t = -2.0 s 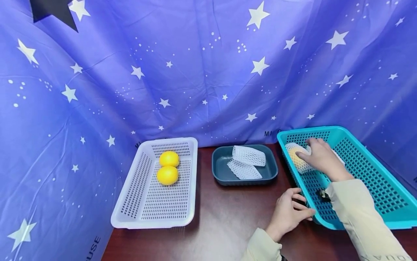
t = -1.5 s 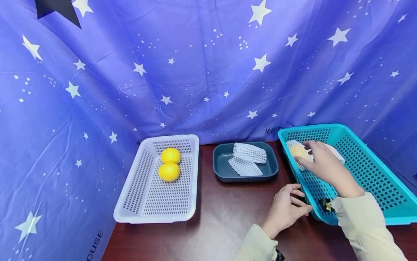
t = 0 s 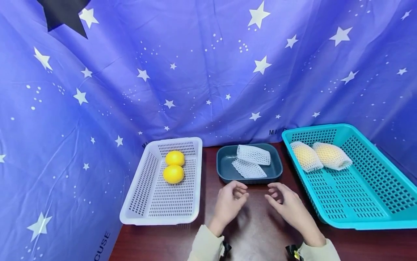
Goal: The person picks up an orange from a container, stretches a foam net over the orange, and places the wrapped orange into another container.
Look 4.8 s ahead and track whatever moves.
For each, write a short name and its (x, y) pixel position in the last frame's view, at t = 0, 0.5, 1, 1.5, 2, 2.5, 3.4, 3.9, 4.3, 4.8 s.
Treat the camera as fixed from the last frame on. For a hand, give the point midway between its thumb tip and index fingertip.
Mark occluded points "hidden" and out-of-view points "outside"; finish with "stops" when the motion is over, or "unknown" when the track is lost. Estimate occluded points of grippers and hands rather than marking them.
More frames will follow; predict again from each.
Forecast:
left hand: (253, 192) (224, 170) (206, 155) (191, 155) (179, 162) (180, 169) (182, 174) (184, 176) (187, 178) (187, 179)
right hand: (272, 192) (251, 190) (227, 195) (215, 193) (204, 198) (200, 201) stops

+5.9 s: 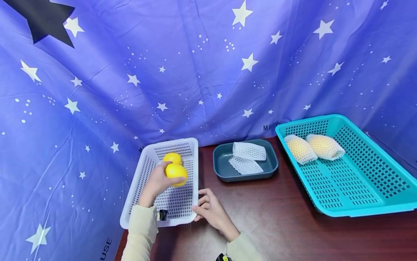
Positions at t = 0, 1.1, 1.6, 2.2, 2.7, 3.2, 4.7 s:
orange: (176, 175) (193, 183) (204, 187) (212, 188) (214, 190) (221, 195) (235, 206)
left hand: (182, 171) (201, 180) (213, 184) (215, 184) (217, 187) (222, 193) (239, 204)
right hand: (199, 200) (207, 191) (209, 188) (217, 188) (220, 190) (226, 197) (240, 208)

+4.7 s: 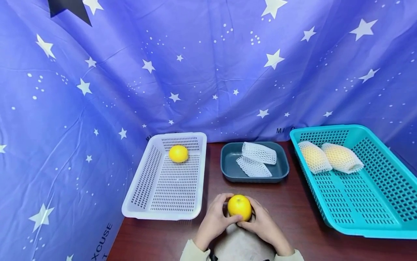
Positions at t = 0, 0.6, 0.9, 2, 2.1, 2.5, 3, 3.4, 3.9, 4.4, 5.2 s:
white foam net: (259, 153) (259, 153) (259, 153) (259, 153) (259, 153) (253, 151) (254, 152) (258, 152) (269, 153) (267, 162) (258, 183)
left hand: (244, 206) (249, 208) (248, 208) (248, 208) (248, 208) (248, 207) (248, 207) (248, 208) (248, 208) (247, 207) (252, 202)
right hand: (245, 210) (246, 211) (258, 199) (260, 150) (260, 149) (260, 150) (262, 150) (268, 149) (278, 148) (277, 159) (271, 182)

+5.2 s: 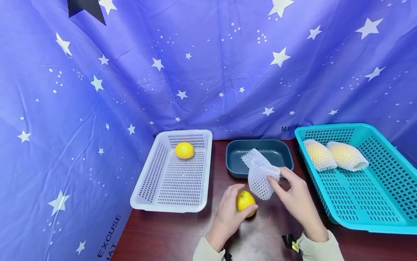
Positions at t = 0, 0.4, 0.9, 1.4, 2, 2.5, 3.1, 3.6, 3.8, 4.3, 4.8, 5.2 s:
white foam net: (263, 179) (254, 185) (252, 187) (248, 194) (247, 215) (246, 216) (238, 217) (243, 206) (244, 205) (245, 204) stops
left hand: (256, 196) (257, 196) (252, 197) (248, 197) (249, 202) (246, 200) (243, 201) (240, 199) (239, 196) stops
right hand: (275, 177) (262, 188) (266, 187) (258, 192) (257, 199) (256, 203) (254, 199) (256, 196) (258, 196) stops

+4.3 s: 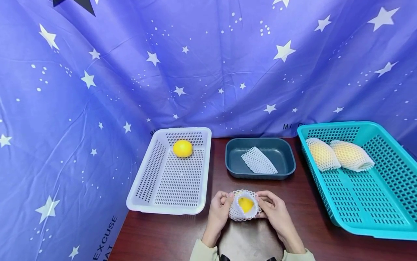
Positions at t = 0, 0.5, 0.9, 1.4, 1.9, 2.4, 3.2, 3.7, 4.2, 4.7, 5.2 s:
left hand: (238, 198) (238, 195) (236, 195) (237, 195) (238, 198) (237, 199) (241, 203) (241, 207) (239, 209) stops
right hand: (260, 197) (262, 197) (262, 196) (262, 199) (262, 201) (263, 201) (259, 202) (258, 204) (260, 206) (261, 205) (253, 208)

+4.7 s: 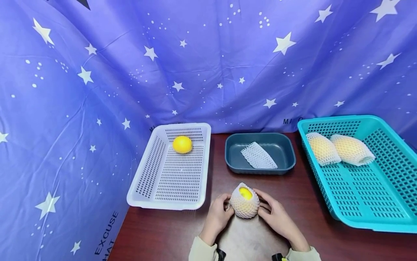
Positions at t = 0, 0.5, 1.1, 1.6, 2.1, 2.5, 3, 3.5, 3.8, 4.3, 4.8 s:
orange: (244, 201) (245, 200) (247, 196) (247, 194) (252, 191) (256, 189) (268, 186) (283, 184) (292, 184) (308, 184) (322, 185)
white foam net: (244, 201) (244, 199) (247, 195) (247, 191) (252, 188) (256, 186) (268, 184) (283, 181) (292, 181) (307, 180) (320, 182)
left hand: (238, 205) (238, 205) (241, 200) (248, 196) (251, 193) (255, 190) (268, 188) (282, 186) (290, 186) (305, 186) (317, 188)
right hand: (261, 200) (253, 203) (254, 199) (255, 195) (260, 189) (264, 185) (276, 182) (291, 180) (299, 179) (315, 179) (327, 180)

